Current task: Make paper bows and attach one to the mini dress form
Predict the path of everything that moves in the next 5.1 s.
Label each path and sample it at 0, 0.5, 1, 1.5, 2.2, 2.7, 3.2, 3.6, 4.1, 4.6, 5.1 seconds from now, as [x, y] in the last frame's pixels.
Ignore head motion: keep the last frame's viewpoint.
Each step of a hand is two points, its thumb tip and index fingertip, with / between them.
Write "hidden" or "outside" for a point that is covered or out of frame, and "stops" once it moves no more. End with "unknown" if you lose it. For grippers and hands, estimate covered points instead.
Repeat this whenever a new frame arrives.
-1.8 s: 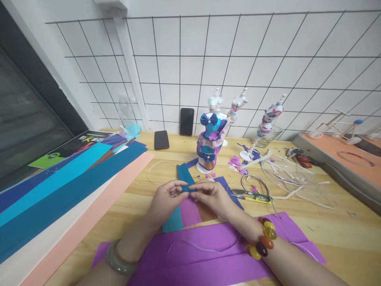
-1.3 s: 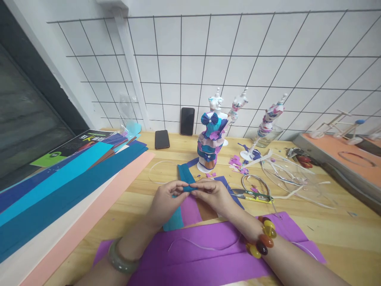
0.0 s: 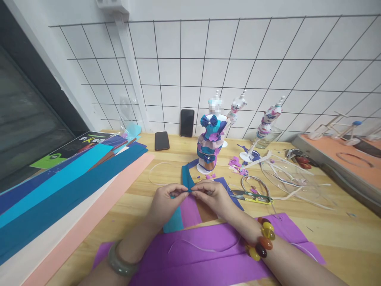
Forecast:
left hand: [188, 194]/[189, 190] [188, 193]/[190, 192] [188, 192]/[189, 189] [189, 193]/[188, 191] [190, 194]/[188, 181] [191, 195]/[190, 187] [189, 194]/[190, 188] [190, 194]/[190, 187] [188, 193]/[187, 185] [188, 194]/[189, 189] [187, 193]/[189, 190]

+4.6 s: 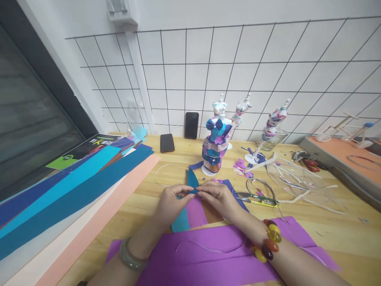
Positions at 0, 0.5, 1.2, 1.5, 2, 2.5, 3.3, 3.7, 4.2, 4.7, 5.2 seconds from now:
teal crepe paper strip: [193, 182] [193, 182] [194, 181] [193, 174] [194, 172] [195, 181] [192, 178] [192, 177] [192, 180] stops

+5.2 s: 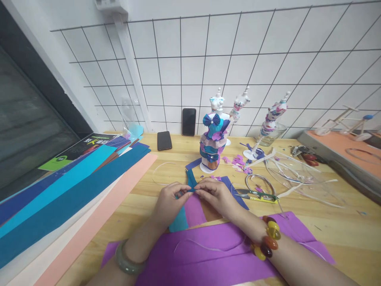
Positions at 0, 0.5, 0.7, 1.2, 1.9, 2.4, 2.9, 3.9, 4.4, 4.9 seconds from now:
teal crepe paper strip: [191, 180] [191, 180] [191, 181] [189, 172] [192, 173] [191, 176] [189, 177] stops
left hand: [190, 193]/[192, 190] [190, 192]/[191, 191] [192, 192]/[191, 189] [191, 191]/[191, 188] [191, 190]/[190, 190] [192, 191]/[190, 181] [195, 194]/[192, 180] [191, 192]/[191, 185] [190, 193]/[193, 188] [189, 193]/[193, 192]

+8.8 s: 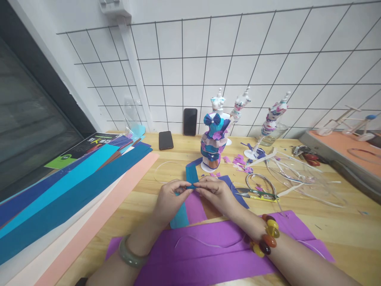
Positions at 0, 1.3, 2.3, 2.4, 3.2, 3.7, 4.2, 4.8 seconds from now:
left hand: [191, 190]/[192, 186] [192, 190]/[193, 187] [193, 189]/[192, 186] [192, 189]/[192, 186] [194, 190]/[191, 176] [193, 190]/[191, 177] [191, 190]/[192, 186] [192, 190]/[193, 188]

